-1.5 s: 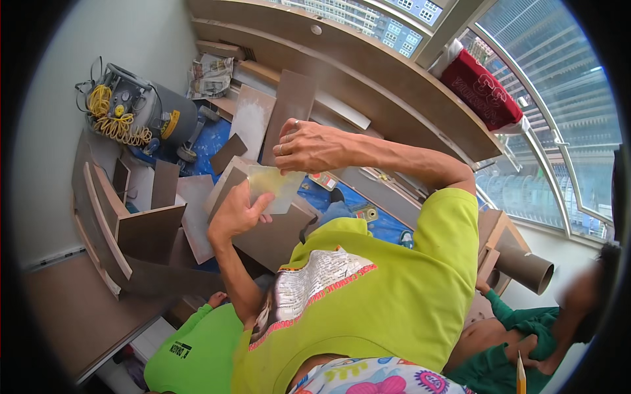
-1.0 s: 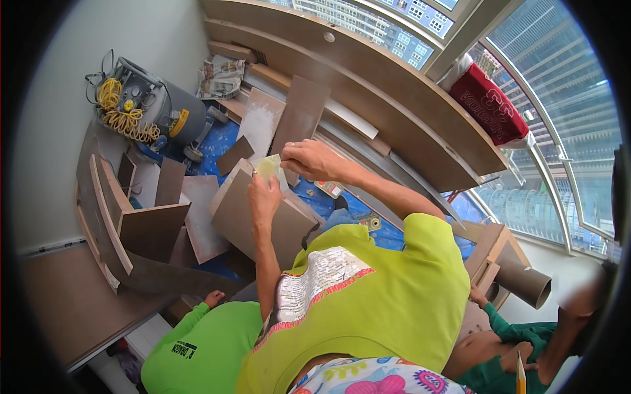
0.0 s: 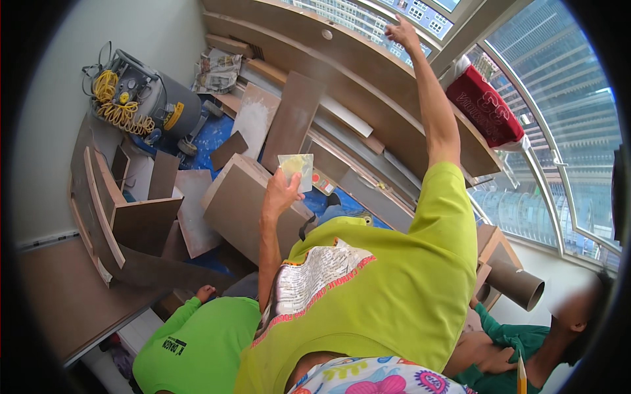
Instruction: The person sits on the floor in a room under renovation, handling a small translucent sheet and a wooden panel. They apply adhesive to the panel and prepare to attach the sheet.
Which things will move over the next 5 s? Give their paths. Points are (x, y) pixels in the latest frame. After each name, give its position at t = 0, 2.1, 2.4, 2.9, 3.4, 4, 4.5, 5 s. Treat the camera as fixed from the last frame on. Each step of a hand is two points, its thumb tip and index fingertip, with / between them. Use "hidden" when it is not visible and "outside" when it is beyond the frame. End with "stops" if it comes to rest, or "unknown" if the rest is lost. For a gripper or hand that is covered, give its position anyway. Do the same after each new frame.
small translucent plastic sheet with yellow glue stain: (296, 172) (308, 144) (307, 142) (301, 144) (306, 146) (295, 147) (307, 148) (291, 148)
left hand: (299, 175)/(295, 172) (302, 152)/(303, 152) (303, 151)/(303, 152) (298, 153)/(297, 154) (302, 156)/(302, 156) (294, 157)/(293, 157) (305, 159)/(305, 157) (289, 159)/(289, 154)
right hand: (387, 27)/(396, 15) (313, 128)/(310, 126) (312, 123)/(309, 124) (310, 134)/(308, 130) (313, 119)/(311, 134) (304, 128)/(304, 132) (314, 115)/(312, 136) (298, 126)/(294, 131)

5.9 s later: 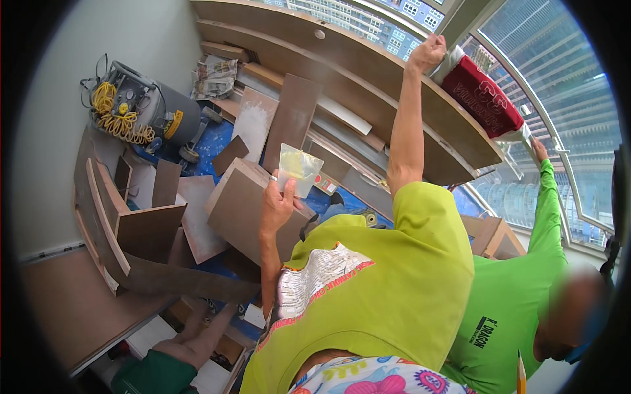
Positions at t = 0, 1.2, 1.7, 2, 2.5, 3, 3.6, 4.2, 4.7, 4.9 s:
small translucent plastic sheet with yellow glue stain: (299, 170) (274, 169) (271, 165) (270, 163) (259, 161) (276, 160) (278, 162) (280, 164) (294, 158) (286, 160)
left hand: (293, 180)/(293, 180) (273, 176)/(271, 173) (271, 169)/(266, 167) (272, 167)/(267, 165) (260, 167)/(256, 165) (273, 167)/(274, 165) (277, 172)/(278, 170) (277, 173)/(278, 170) (291, 168)/(292, 167) (282, 169)/(283, 168)
right hand: (425, 32)/(422, 33) (271, 150)/(280, 145) (274, 144)/(279, 144) (276, 137)/(278, 140) (285, 135)/(288, 149) (306, 113)/(306, 123) (274, 145)/(281, 144) (280, 155)/(281, 149) (291, 128)/(297, 140) (287, 138)/(286, 143)

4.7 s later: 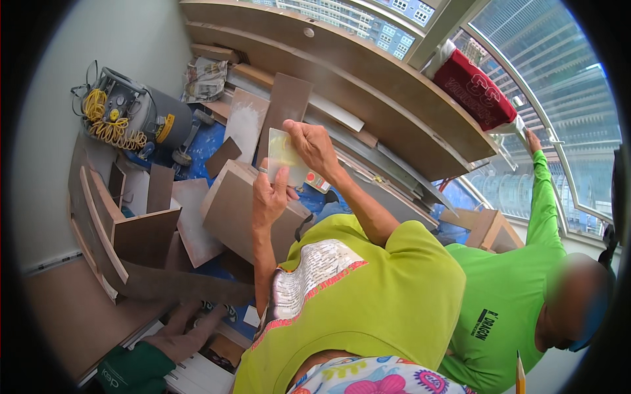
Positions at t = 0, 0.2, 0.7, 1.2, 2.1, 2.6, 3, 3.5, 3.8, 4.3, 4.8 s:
small translucent plastic sheet with yellow glue stain: (287, 158) (279, 160) (280, 157) (276, 162) (276, 162) (281, 182) (281, 184) (278, 177) (280, 170) (282, 177) (275, 180)
left hand: (285, 168)/(285, 167) (275, 169)/(276, 168) (276, 167)/(278, 165) (271, 171)/(273, 171) (272, 170)/(273, 171) (271, 191)/(272, 188) (270, 193)/(271, 192) (277, 187)/(278, 184) (279, 180)/(278, 179) (274, 189)/(272, 190) (267, 190)/(267, 192)
right hand: (284, 127)/(290, 140) (280, 137)/(279, 143) (276, 134)/(281, 140) (275, 136)/(271, 141) (273, 129)/(277, 142) (274, 170)/(275, 171) (278, 171)/(266, 164) (271, 152)/(275, 156) (270, 141)/(275, 151) (279, 166)/(278, 167) (277, 170)/(272, 164)

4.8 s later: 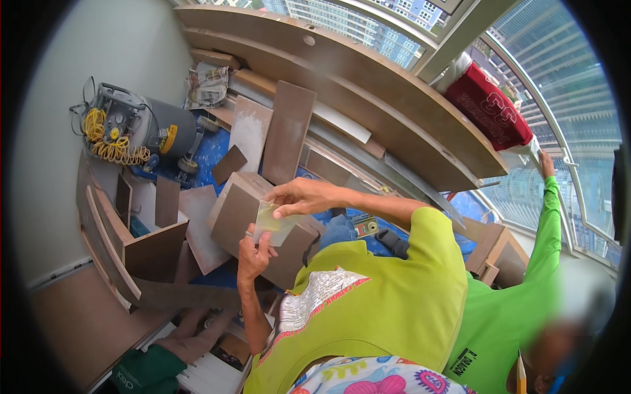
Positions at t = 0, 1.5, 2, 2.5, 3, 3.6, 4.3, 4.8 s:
small translucent plastic sheet with yellow glue stain: (275, 224) (311, 225) (287, 207) (285, 213) (287, 219) (279, 198) (289, 207) (288, 207)
left hand: (268, 232)/(268, 231) (301, 237)/(300, 231) (280, 216)/(281, 216) (275, 222)/(274, 223) (278, 228)/(277, 227) (277, 203)/(272, 200) (281, 211)/(284, 211) (280, 213)/(282, 213)
right hand: (275, 219)/(271, 209) (362, 11)/(362, 13) (284, 180)/(269, 159) (282, 199)/(280, 198) (292, 200)/(290, 195) (280, 183)/(281, 178) (291, 175)/(296, 175) (282, 190)/(281, 190)

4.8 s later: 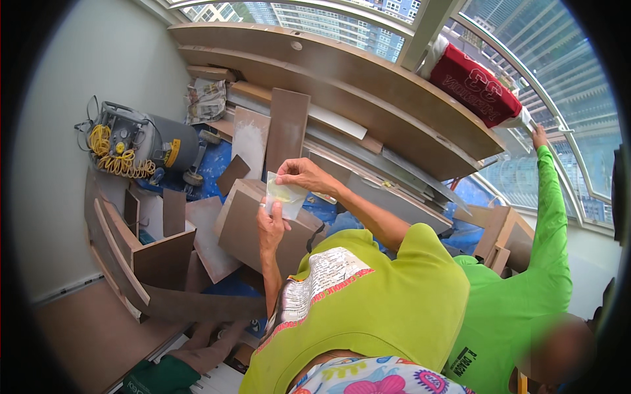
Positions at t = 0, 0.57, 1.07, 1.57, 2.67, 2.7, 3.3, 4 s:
small translucent plastic sheet with yellow glue stain: (286, 196) (290, 191) (296, 182) (296, 179) (288, 199) (288, 198) (290, 190) (294, 187)
left hand: (278, 202)/(281, 202) (281, 198)/(284, 198) (285, 191)/(287, 191) (287, 187)/(288, 188) (282, 209)/(284, 207) (281, 207)/(283, 206) (287, 197)/(288, 197) (292, 193)/(291, 195)
right hand: (278, 179)/(278, 180) (283, 170)/(291, 164) (351, 60)/(344, 77) (302, 129)/(304, 133) (284, 190)/(278, 185) (282, 190)/(278, 184) (277, 170)/(285, 171) (280, 163)/(288, 168)

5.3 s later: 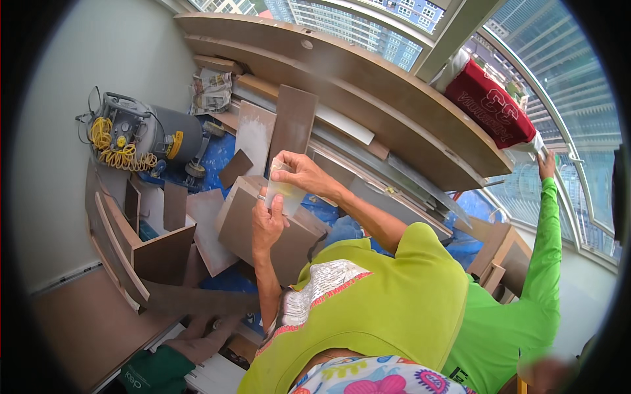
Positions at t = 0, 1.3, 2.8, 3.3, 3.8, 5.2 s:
small translucent plastic sheet with yellow glue stain: (285, 190) (297, 209) (287, 204) (297, 204) (270, 228) (259, 297)
left hand: (281, 195)/(281, 196) (287, 216)/(290, 216) (281, 207)/(283, 206) (287, 210)/(291, 210) (267, 238)/(265, 228) (273, 309)/(262, 296)
right hand: (273, 170)/(278, 176) (291, 188)/(284, 186) (278, 170)/(280, 174) (296, 172)/(286, 180) (257, 207)/(260, 207) (238, 293)/(245, 285)

